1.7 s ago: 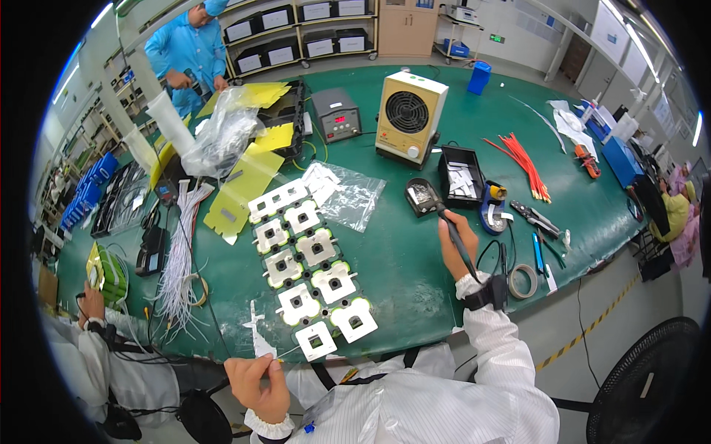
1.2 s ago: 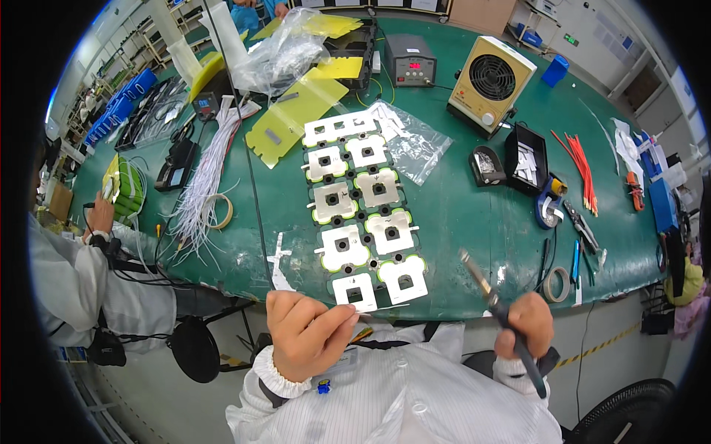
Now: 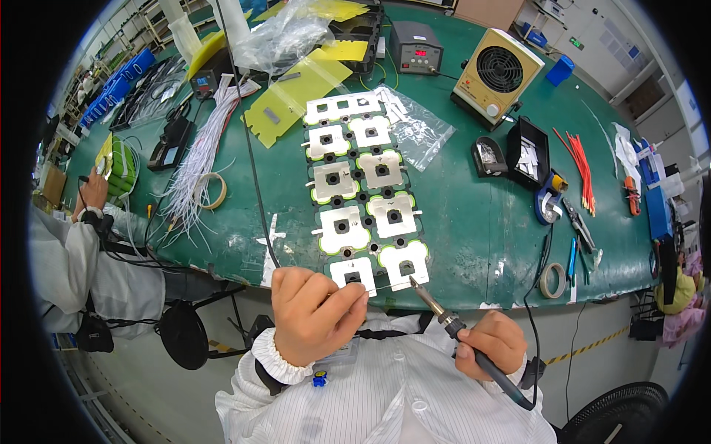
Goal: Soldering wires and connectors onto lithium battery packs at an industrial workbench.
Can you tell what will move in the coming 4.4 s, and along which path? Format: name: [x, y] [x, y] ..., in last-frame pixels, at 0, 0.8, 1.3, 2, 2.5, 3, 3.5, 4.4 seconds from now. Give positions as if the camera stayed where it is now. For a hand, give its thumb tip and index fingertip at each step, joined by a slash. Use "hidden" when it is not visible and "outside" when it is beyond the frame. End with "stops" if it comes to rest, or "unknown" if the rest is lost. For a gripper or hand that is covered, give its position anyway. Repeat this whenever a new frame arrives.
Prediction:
soldering iron: hidden [462, 334] [461, 334] [462, 335] [460, 337] [440, 345] [514, 334] [432, 341]
solder wire with black feed tube: [378, 290] [385, 290] [374, 291] [385, 292] [376, 289] [348, 287] [320, 284] [327, 305]
left hand: [353, 295]/[357, 293] [365, 296]/[368, 293] [345, 300]/[355, 294] [361, 300]/[368, 295] [349, 298]/[356, 294] [296, 293]/[295, 281] [308, 286]/[312, 279] [307, 308]/[307, 307]

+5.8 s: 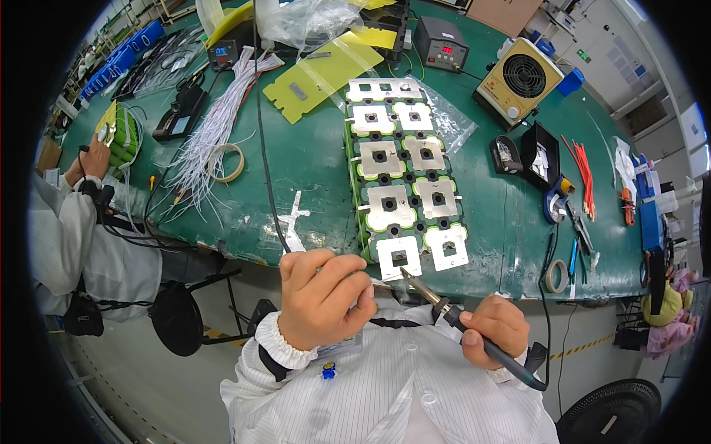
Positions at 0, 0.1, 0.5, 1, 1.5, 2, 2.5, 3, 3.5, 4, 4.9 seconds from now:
soldering iron: [464, 324] [465, 324] [467, 325] [466, 323] [591, 228] [582, 211] stops
solder wire with black feed tube: [379, 281] [379, 281] [380, 282] [377, 278] [313, 217] [295, 210] hidden hidden hidden hidden hidden
black pedestal fan: [609, 416] [609, 416] [609, 416] [609, 416] [609, 416] [609, 416] [609, 416] [601, 429] [612, 409] [616, 403] [616, 391]
left hand: [358, 287]/[361, 284] [357, 287]/[360, 283] [357, 288]/[360, 284] [353, 282]/[358, 278] [294, 227]/[295, 224] [290, 216]/[288, 209] [274, 192]/[267, 183] [261, 210]/[246, 191] [255, 207]/[253, 197] [272, 203]/[259, 195] [266, 216]/[254, 200]
right hand: [462, 328]/[463, 318] [462, 328]/[464, 318] [466, 329]/[469, 319] [470, 327]/[472, 317] [593, 216]/[590, 218] [548, 222]/[544, 214] [516, 400]/[512, 408] [541, 410]/[540, 412] [549, 388]/[550, 389] [557, 376]/[558, 379] [561, 367]/[562, 370]

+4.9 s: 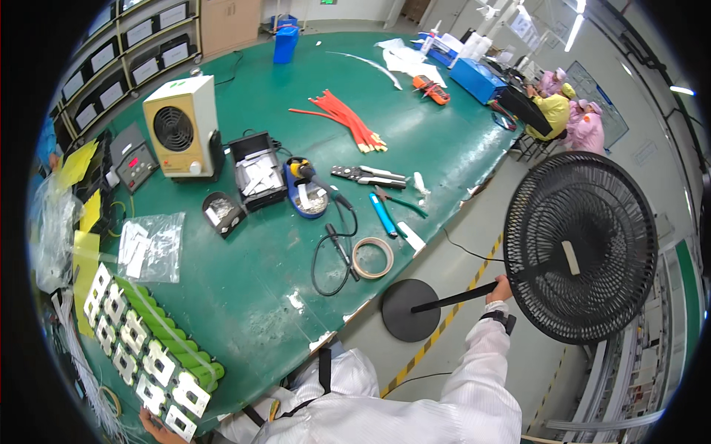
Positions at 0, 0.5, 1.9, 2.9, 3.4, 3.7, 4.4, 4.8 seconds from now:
soldering iron: [321, 184] [321, 184] [321, 184] [321, 184] [347, 158] [346, 176] [260, 299] [231, 356]
solder wire with black feed tube: hidden [164, 393] [161, 390] [169, 399] [165, 398] [156, 416] [153, 396] [151, 370]
black pedestal fan: [577, 250] [548, 234] hidden [566, 269] stops
left hand: [157, 409]/[144, 402] [162, 402]/[160, 401] [161, 399]/[159, 397] [166, 411]/[166, 407] [163, 411]/[161, 407] [154, 427]/[151, 426] [151, 404]/[144, 399] [145, 378]/[139, 375]
right hand: [500, 278]/[503, 278] [519, 275]/[517, 274] [399, 278]/[398, 278] [359, 310]/[360, 298] [337, 149]/[337, 150] [342, 172]/[348, 164] [271, 296]/[272, 270] [245, 350]/[241, 326]

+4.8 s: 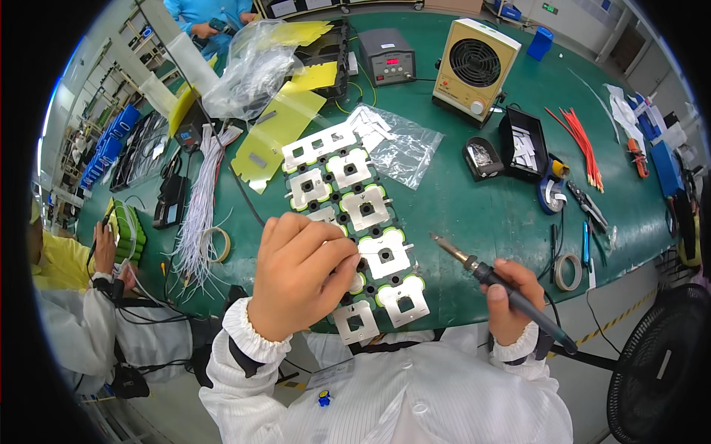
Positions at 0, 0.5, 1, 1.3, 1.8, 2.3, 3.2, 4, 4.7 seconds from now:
soldering iron: [500, 286] [484, 290] [483, 292] [482, 292] [481, 292] [482, 293] [486, 292] [486, 292] [467, 247]
solder wire with black feed tube: [368, 255] [389, 247] [389, 245] [390, 244] [392, 246] [396, 247] [395, 246] [399, 246] [377, 199]
left hand: [344, 258]/[346, 253] [365, 247]/[371, 242] [366, 247]/[371, 240] [366, 246]/[371, 239] [371, 246]/[375, 242] [376, 248]/[380, 244] [367, 251]/[376, 243] [371, 246]/[382, 239] [358, 198]/[363, 189]
right hand: [488, 286]/[495, 265] [468, 289]/[474, 270] [468, 290]/[475, 271] [466, 290]/[473, 270] [466, 289]/[473, 270] [465, 290]/[472, 270] [473, 282]/[476, 271] [474, 283]/[476, 270] [448, 236]/[450, 221]

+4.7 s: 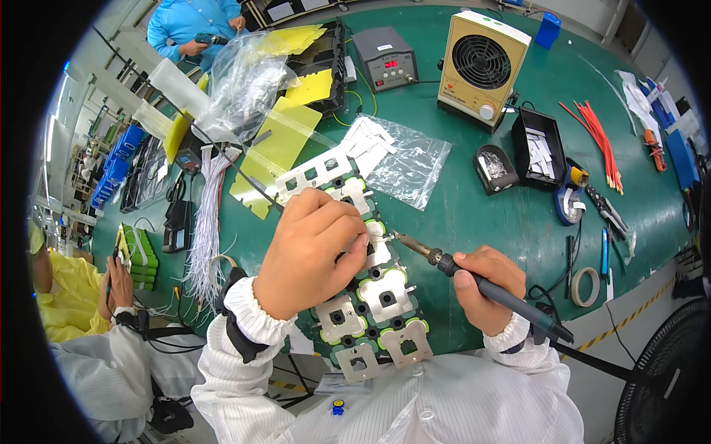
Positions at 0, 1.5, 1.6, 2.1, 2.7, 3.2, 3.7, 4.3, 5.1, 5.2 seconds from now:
soldering iron: [475, 282] [475, 281] [481, 278] [459, 235] [451, 234] [451, 236] [450, 235] [452, 235] [480, 226] [503, 221]
solder wire with black feed tube: [375, 240] [347, 220] [331, 209] [352, 193] [356, 195] [356, 195] [359, 195] [363, 195] [321, 180] [315, 177]
left hand: [356, 238]/[359, 231] [323, 220]/[329, 211] [306, 210]/[312, 201] [332, 197]/[334, 189] [338, 191]/[341, 184] [336, 190]/[338, 182] [340, 193]/[344, 184] [344, 195]/[348, 186] [304, 186]/[309, 176] [297, 184]/[304, 175]
right hand: [454, 273]/[456, 258] [453, 270]/[457, 258] [460, 267]/[463, 253] [438, 223]/[442, 210] [426, 225]/[432, 211] [428, 226]/[433, 210] [426, 225]/[432, 211] [427, 224]/[432, 210] [461, 215]/[466, 198] [489, 218]/[495, 200]

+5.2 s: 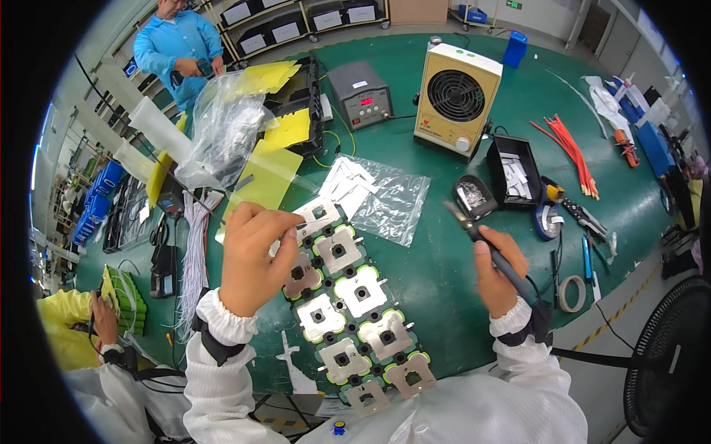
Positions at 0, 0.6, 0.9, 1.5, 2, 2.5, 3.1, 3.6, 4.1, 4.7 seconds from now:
soldering iron: [489, 249] [475, 209] [432, 200] [375, 216] [367, 222] [367, 224] [366, 227] stops
solder wire with black feed tube: [308, 224] [306, 206] [299, 199] [276, 220] [279, 219] [283, 218] [287, 215] [269, 219] [283, 217] [286, 218]
left hand: [291, 232]/[296, 223] [290, 215]/[292, 210] [282, 207]/[281, 205] [264, 226]/[259, 224] [266, 227]/[263, 225] [271, 226]/[267, 224] [278, 223]/[273, 222] [260, 229]/[256, 226] [273, 227]/[269, 224] [277, 226]/[274, 224]
right hand: [475, 247]/[480, 230] [471, 197]/[457, 190] [421, 187]/[410, 185] [355, 214]/[353, 205] [347, 222]/[343, 212] [349, 223]/[346, 212] [349, 227]/[344, 216] stops

